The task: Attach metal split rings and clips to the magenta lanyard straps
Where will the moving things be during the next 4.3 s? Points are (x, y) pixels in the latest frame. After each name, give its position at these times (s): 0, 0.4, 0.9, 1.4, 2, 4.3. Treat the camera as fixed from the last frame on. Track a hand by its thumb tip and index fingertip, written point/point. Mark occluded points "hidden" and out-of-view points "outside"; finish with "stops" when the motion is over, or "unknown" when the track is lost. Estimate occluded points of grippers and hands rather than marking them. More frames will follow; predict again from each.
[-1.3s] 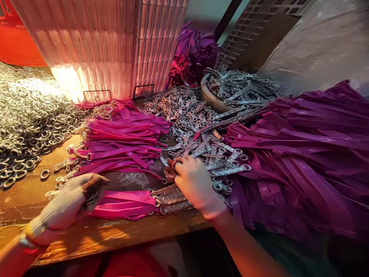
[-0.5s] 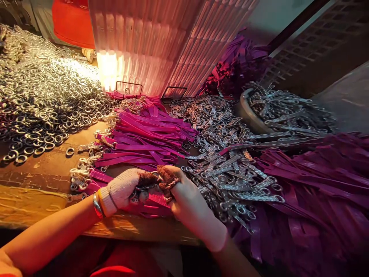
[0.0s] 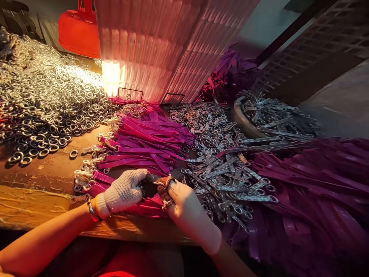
magenta strap with clip: hidden hidden (141, 159) (142, 164) (138, 164) (134, 192)
silver braided strap: (172, 189) (180, 204) (197, 191) (190, 194) (184, 199) (200, 199)
metal split ring: (157, 182) (168, 196) (178, 180) (155, 184) (151, 189) hidden
left hand: (158, 189)/(156, 189) (168, 189)/(165, 192) (165, 169)/(166, 166) (160, 180)/(155, 186) (142, 195)/(145, 198) (175, 182)/(169, 196)
right hand: (166, 191)/(159, 192) (175, 207)/(172, 205) (188, 197)/(175, 187) (167, 198)/(157, 193) (161, 194)/(156, 194) unknown

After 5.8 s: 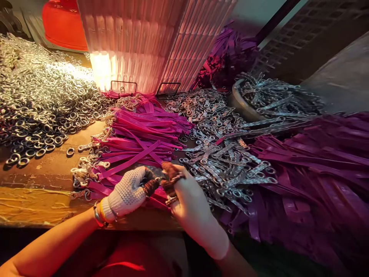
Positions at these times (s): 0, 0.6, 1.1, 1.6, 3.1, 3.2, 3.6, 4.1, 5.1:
magenta strap with clip: (134, 161) (121, 156) (129, 152) (123, 175) (133, 178) (133, 178) hidden hidden hidden
silver braided strap: (173, 185) (190, 175) (195, 178) (212, 192) (205, 188) (205, 188) hidden hidden hidden
silver braided strap: hidden hidden hidden hidden (217, 156) (209, 160) (179, 175) (178, 166) (184, 190)
metal split ring: (160, 181) (174, 165) (174, 166) (172, 178) (181, 184) (181, 184) hidden hidden hidden
metal split ring: hidden hidden hidden hidden hidden hidden (160, 167) (156, 173) (169, 183)
left hand: (158, 180)/(154, 186) (160, 151)/(158, 155) (168, 161)/(166, 164) (167, 186)/(164, 191) (164, 171)/(167, 171) (168, 173)/(170, 167) (168, 180)/(169, 166) (158, 172)/(152, 185) (162, 189)/(164, 192)
right hand: (172, 189)/(159, 170) (183, 184)/(175, 184) (185, 185)/(175, 183) (182, 195)/(174, 192) (220, 159)/(211, 159) (210, 163)/(196, 157) (162, 171)/(155, 166) (166, 173)/(158, 158) (172, 196)/(183, 207)

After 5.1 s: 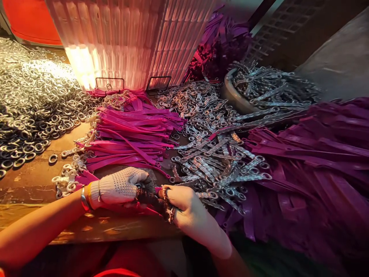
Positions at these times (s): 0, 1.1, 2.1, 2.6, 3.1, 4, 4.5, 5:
magenta strap with clip: (124, 160) (114, 157) (118, 160) (121, 185) hidden hidden hidden hidden
magenta strap with clip: hidden hidden hidden hidden hidden hidden (126, 160) (118, 155)
silver braided strap: (173, 195) (185, 188) (191, 194) (187, 195) (192, 194) hidden hidden hidden
silver braided strap: hidden hidden hidden hidden (228, 192) (159, 197) (182, 195) (210, 186)
metal split ring: (156, 191) (170, 177) (152, 191) (164, 190) hidden hidden hidden hidden
metal split ring: hidden hidden hidden hidden (139, 190) (148, 188) (166, 187) (177, 176)
left hand: (148, 197)/(151, 200) (147, 165)/(151, 167) (139, 199)/(143, 206) unknown
right hand: (160, 203)/(171, 215) (179, 188)/(169, 180) (159, 203)/(155, 200) (194, 201)/(185, 189) (215, 179)/(208, 170) (152, 202)/(152, 205) (182, 205)/(173, 207) (188, 188)/(178, 182)

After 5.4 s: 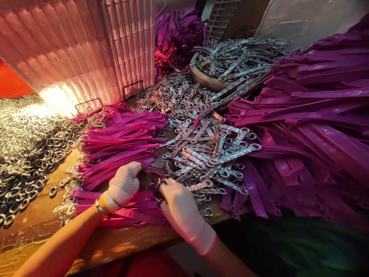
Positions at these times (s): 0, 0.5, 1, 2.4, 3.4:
magenta strap with clip: (111, 173) (101, 196) (100, 198) (105, 201) hidden
silver braided strap: (190, 187) (183, 192) (179, 193) (177, 189) hidden
silver braided strap: hidden hidden hidden (185, 149) (149, 213)
metal split ring: (155, 182) (143, 190) (144, 193) hidden hidden
left hand: (140, 172)/(146, 172) (143, 198)/(142, 204) (139, 198)/(143, 204) (139, 184)/(141, 189) (136, 194)/(139, 189)
right hand: (165, 196)/(156, 195) (160, 200)/(152, 201) (161, 204)/(155, 200) (176, 151)/(171, 151) (142, 224)/(127, 217)

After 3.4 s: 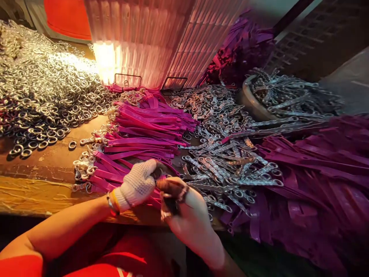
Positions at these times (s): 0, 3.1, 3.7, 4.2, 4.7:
magenta strap with clip: hidden hidden (136, 158) (131, 161) (129, 162)
silver braided strap: (176, 194) (219, 186) (204, 197) (198, 184) (197, 185)
metal split ring: (157, 178) (197, 171) (160, 179) (159, 181) (154, 182)
right hand: (164, 201)/(152, 189) (204, 179)/(195, 173) (170, 194)/(162, 194) (172, 192)/(164, 187) (167, 191)/(162, 189)

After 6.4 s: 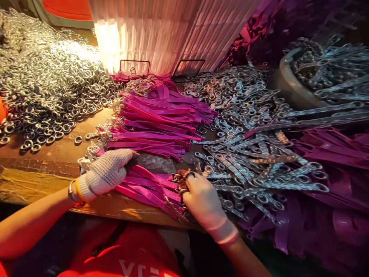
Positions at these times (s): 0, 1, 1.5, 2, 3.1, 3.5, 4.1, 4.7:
magenta strap with clip: hidden hidden (147, 149) (135, 145) (132, 162) (135, 162) (130, 163) hidden
silver braided strap: hidden (179, 167) (183, 185) (206, 178) (211, 186) (204, 188) (193, 185) hidden
silver braided strap: hidden hidden hidden hidden hidden hidden (210, 166) (196, 179)
metal split ring: hidden (168, 159) (169, 176) (187, 164) (173, 184) (167, 185) hidden hidden
metal split ring: hidden hidden hidden hidden hidden hidden (152, 173) (163, 172)
left hand: (134, 161)/(134, 166) (161, 162)/(159, 171) (166, 173)/(161, 184) (169, 152)/(168, 152) (165, 188)/(164, 196) (156, 189)/(161, 198) (161, 155)/(169, 168) (166, 168)/(163, 183)
right hand: (188, 183)/(178, 175) (166, 165)/(162, 154) (181, 191)/(175, 189) (203, 186)/(194, 183) (186, 200)/(172, 182) (178, 201)/(175, 199) (204, 173)/(204, 171) (180, 178)/(174, 166)

